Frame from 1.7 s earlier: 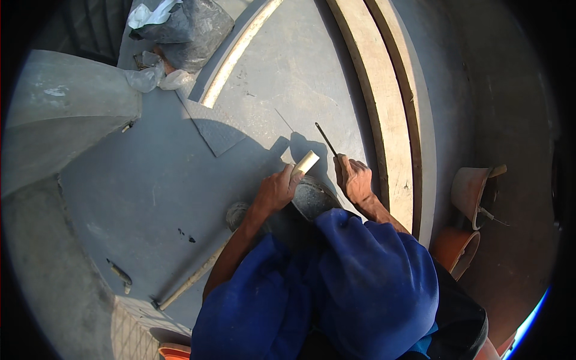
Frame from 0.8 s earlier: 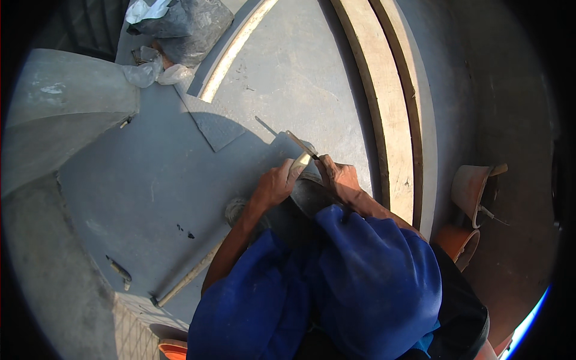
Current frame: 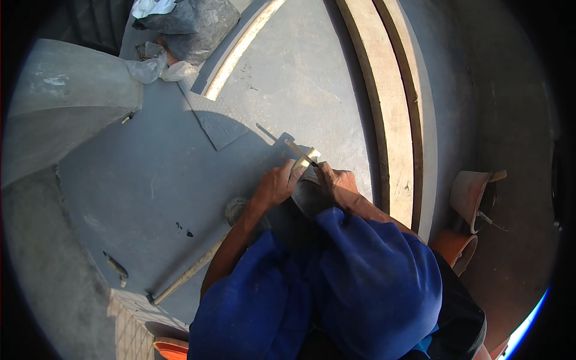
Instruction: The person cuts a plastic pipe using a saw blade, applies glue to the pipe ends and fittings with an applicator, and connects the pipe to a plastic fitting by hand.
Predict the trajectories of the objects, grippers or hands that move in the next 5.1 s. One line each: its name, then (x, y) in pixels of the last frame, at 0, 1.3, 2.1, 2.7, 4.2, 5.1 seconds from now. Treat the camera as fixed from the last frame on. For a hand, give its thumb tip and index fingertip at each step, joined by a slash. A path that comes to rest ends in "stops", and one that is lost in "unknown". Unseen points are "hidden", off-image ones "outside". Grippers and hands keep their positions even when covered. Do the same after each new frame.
dirty white plastic pipe with grey elbow: (217, 247) (237, 221) (237, 229) (238, 227) (252, 230) (253, 233)
orange hacksaw blade: (313, 164) (346, 141) (324, 156) (316, 167) (317, 165) (326, 154)
left hand: (301, 168)/(293, 169) (299, 169)/(285, 160) (304, 173)/(290, 165) (304, 172)/(290, 164) (305, 176)/(292, 167) (307, 176)/(295, 170)
right hand: (316, 172)/(321, 168) (344, 157)/(345, 154) (335, 163)/(337, 161) (327, 167)/(330, 164) (328, 173)/(326, 165) (332, 162)/(334, 159)

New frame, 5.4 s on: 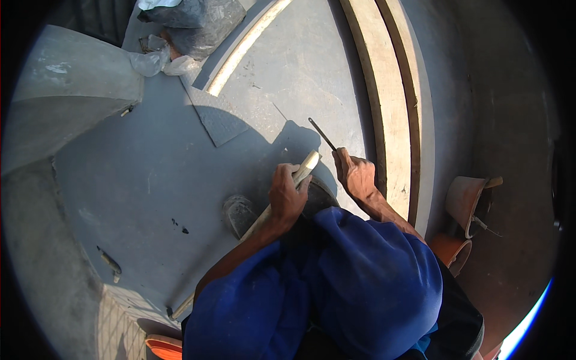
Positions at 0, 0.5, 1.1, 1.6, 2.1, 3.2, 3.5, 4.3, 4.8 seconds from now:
dirty white plastic pipe with grey elbow: (251, 230) (246, 228) (243, 225) (294, 167) (184, 289) (301, 160) (304, 160) (257, 207) (257, 205)
orange hacksaw blade: (332, 147) (336, 144) (313, 164) (315, 159) (306, 163) (322, 151) (330, 146) (318, 157) (322, 153)
left hand: (308, 176)/(296, 169) (307, 173)/(296, 165) (303, 168)/(295, 164) (300, 165)/(297, 167) (300, 165)/(296, 167) (299, 165)/(297, 167) (299, 163)/(300, 170) (294, 159)/(301, 171) (296, 160)/(301, 169)
right hand: (332, 168)/(331, 159) (334, 162)/(336, 160) (326, 169)/(326, 163) (320, 162)/(324, 160) (318, 172)/(318, 159) (323, 164)/(325, 159) (326, 161)/(330, 158) (323, 166)/(327, 162) (322, 164)/(327, 161)

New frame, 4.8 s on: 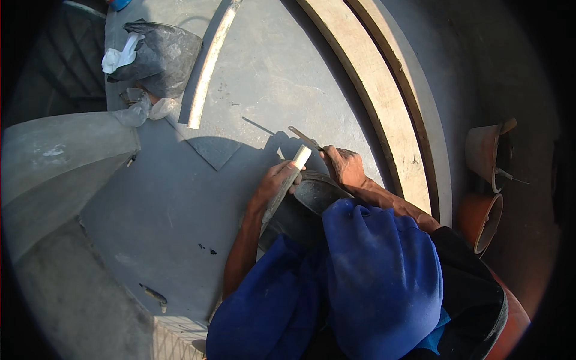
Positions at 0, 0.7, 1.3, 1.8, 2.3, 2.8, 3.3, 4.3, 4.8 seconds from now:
dirty white plastic pipe with grey elbow: (268, 215) (267, 217) (263, 219) (262, 218) (258, 217) (260, 222) (266, 234) stops
orange hacksaw blade: (319, 148) (310, 151) (309, 156) (297, 172) (297, 179) (351, 126) (349, 102) (339, 94) (344, 116)
left hand: (292, 162)/(302, 169) (292, 163)/(303, 170) (295, 172)/(299, 172) (281, 162)/(299, 169) (273, 158)/(290, 177) (283, 170)/(293, 181) (291, 180)/(304, 194) (297, 182)/(306, 194) (295, 182)/(306, 193)
right hand: (321, 158)/(326, 153) (317, 156)/(323, 153) (316, 164)/(321, 158) (309, 172)/(311, 165) (309, 174)/(310, 167) (351, 129)/(343, 123) (329, 143)/(317, 144) (333, 133)/(323, 130) (330, 152)/(320, 147)

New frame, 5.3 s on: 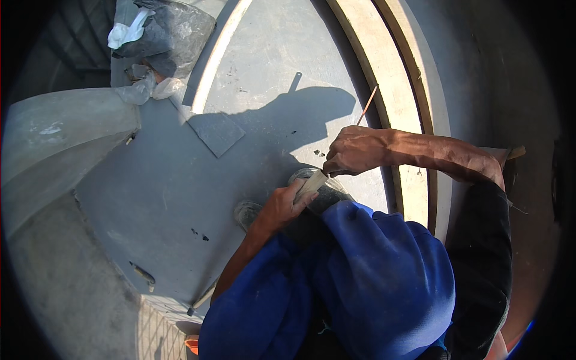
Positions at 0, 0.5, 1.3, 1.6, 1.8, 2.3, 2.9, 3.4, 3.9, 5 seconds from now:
dirty white plastic pipe with grey elbow: (309, 187) (303, 180) (241, 244) (228, 267) (233, 261) (190, 292) (175, 282) (187, 288) (209, 284) (163, 291)
orange hacksaw blade: (356, 128) (394, 85) (352, 129) (331, 133) stops
left hand: (315, 194)/(308, 187) (311, 190)/(299, 174) (314, 166)/(299, 155) (285, 174)/(269, 163) (213, 245)/(200, 259) (154, 359)/(147, 348) outside outside (137, 349)/(139, 342) outside
right hand: (338, 165)/(333, 160) (386, 93)/(383, 86) (366, 145)/(365, 131) (305, 164)/(284, 152) (311, 168)/(298, 161) (270, 178)/(254, 168) (242, 193)/(232, 180) (240, 198)/(228, 188) (295, 190)/(299, 181) (255, 162)/(256, 145)

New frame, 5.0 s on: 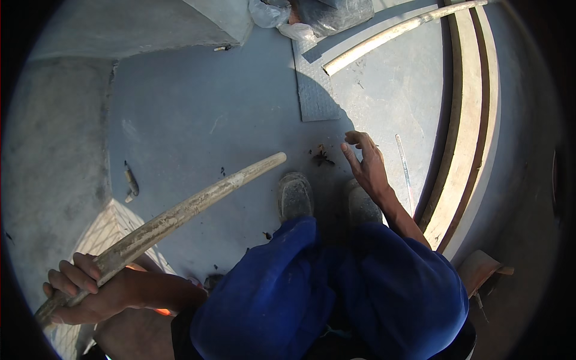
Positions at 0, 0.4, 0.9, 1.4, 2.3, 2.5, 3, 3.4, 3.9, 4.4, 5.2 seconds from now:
dirty white plastic pipe with grey elbow: (180, 214) (177, 193) (199, 203) (182, 189) (220, 169) (211, 179) (170, 178) (183, 183) (173, 153) (156, 203) (151, 237)
left hand: (57, 314)/(55, 281) (53, 302)/(54, 278) (55, 288)/(65, 280) (61, 214)/(71, 212) (103, 186)/(114, 187) (110, 175)/(120, 178) (115, 151)/(122, 156) (119, 152)/(126, 156) (66, 206)/(75, 194) (75, 342)/(61, 293) outside/(68, 313)
right hand: (339, 149)/(346, 135) (347, 140)/(350, 132) (338, 149)/(328, 147) (368, 169)/(341, 165) (372, 190)/(375, 175) (364, 215)/(375, 185) (341, 284)/(342, 257) (336, 272)/(337, 248) (393, 146)/(391, 135) (379, 143)/(374, 141) (387, 142)/(381, 142)

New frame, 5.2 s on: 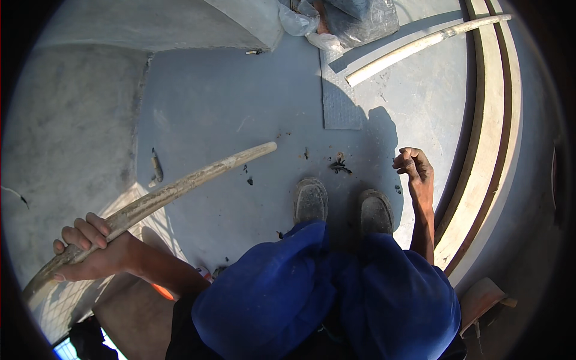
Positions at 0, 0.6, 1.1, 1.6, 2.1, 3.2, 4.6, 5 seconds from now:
dirty white plastic pipe with grey elbow: (162, 197) (178, 196) (262, 131) (288, 105) (310, 114) (358, 140) hidden (352, 140)
left hand: (57, 271)/(63, 229) (81, 219)/(94, 197) (247, 126)/(265, 129) (282, 113)/(274, 114) (370, 177)/(365, 170) (394, 145)/(395, 135) (417, 137)/(428, 126) (400, 174)/(412, 158)
right hand: (405, 153)/(400, 155) (380, 187)/(395, 149) (416, 208)/(427, 205) (395, 179)/(407, 179) (401, 165)/(412, 154) (373, 204)/(371, 202) (233, 292)/(238, 298) (253, 339)/(249, 340)

